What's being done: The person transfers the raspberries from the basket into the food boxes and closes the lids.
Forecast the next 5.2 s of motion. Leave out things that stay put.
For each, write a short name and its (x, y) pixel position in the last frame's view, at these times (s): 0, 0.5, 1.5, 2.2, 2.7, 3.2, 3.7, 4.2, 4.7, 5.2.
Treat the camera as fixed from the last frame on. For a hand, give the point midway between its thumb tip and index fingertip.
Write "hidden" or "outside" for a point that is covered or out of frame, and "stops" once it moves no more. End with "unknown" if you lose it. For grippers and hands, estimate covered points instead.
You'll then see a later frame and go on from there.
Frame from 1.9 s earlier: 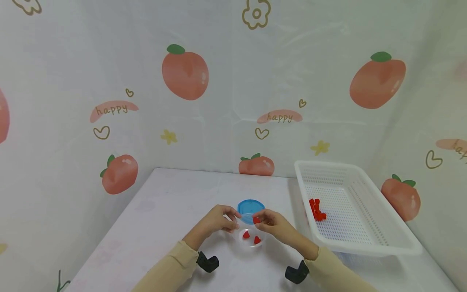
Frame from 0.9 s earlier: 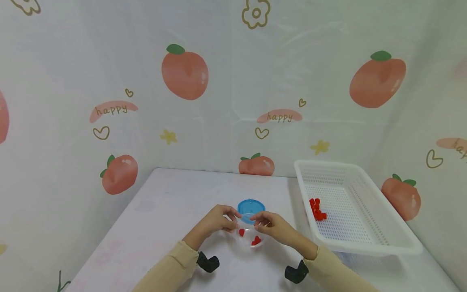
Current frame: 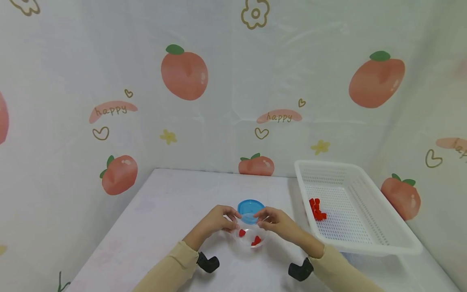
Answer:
red raspberry: (323, 216) (323, 216) (323, 216) (323, 216) (323, 216) (323, 216) (323, 215) (325, 209) (325, 196) (322, 181)
right hand: (255, 222) (268, 204) (318, 177) (320, 192) (321, 207) (325, 218) (325, 219) (326, 214) (325, 200) (320, 184)

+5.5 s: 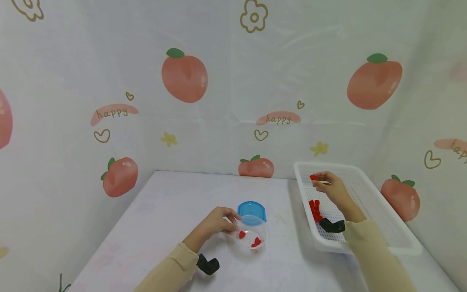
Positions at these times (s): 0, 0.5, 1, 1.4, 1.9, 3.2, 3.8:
red raspberry: (313, 177) (299, 178) (280, 188) (267, 200) (255, 217) (253, 227) (246, 240)
right hand: (313, 180) (298, 181) (278, 192) (265, 203) (254, 221) (251, 232) (250, 232)

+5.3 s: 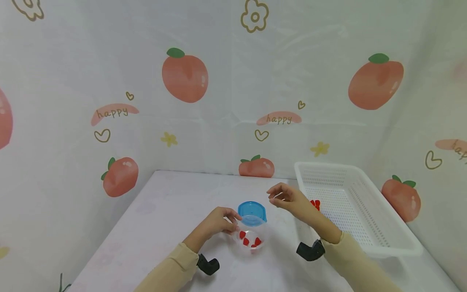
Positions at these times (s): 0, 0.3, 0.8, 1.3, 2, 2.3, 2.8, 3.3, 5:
red raspberry: (320, 220) (320, 220) (320, 220) (320, 220) (320, 220) (320, 220) (320, 220) hidden (316, 184)
right hand: (268, 199) (283, 185) (308, 179) (316, 189) (322, 213) (324, 221) (323, 222) unknown

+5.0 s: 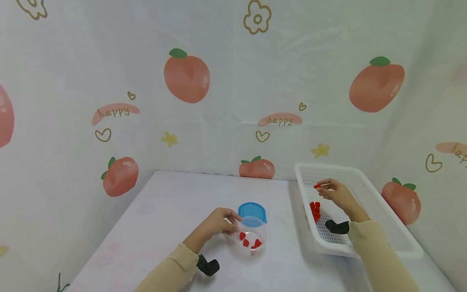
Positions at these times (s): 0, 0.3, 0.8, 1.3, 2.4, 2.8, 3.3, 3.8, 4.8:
red raspberry: (317, 186) (312, 177) (296, 177) (274, 200) (259, 223) (257, 225) (258, 225) (255, 228) (248, 232)
right hand: (316, 187) (312, 179) (296, 180) (272, 203) (257, 226) stops

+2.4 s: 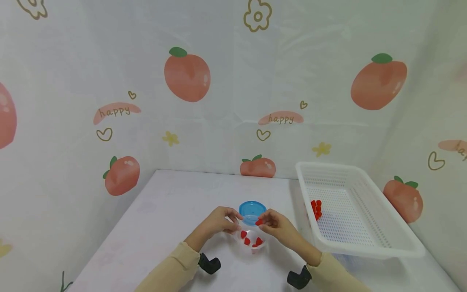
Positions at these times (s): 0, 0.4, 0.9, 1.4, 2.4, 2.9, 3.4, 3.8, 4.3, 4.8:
red raspberry: (260, 221) (258, 224) (258, 224) (256, 227) (249, 231) stops
right hand: (258, 225) (256, 226) (256, 227) (256, 227) (256, 226) (259, 220) (279, 192) (303, 173) (317, 175) (321, 186)

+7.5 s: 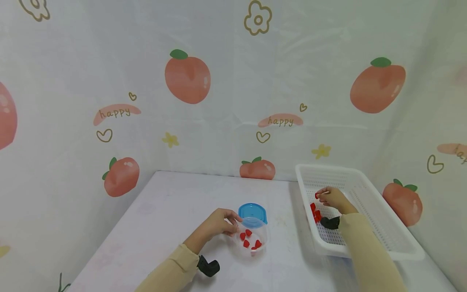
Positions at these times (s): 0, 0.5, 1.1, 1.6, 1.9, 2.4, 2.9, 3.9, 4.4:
red raspberry: (317, 195) (317, 185) (313, 173) (298, 173) (287, 180) (269, 199) (259, 217) (256, 227) (256, 228)
right hand: (318, 197) (317, 186) (314, 174) (298, 176) (287, 183) (269, 202) (257, 221) (254, 229) (254, 230)

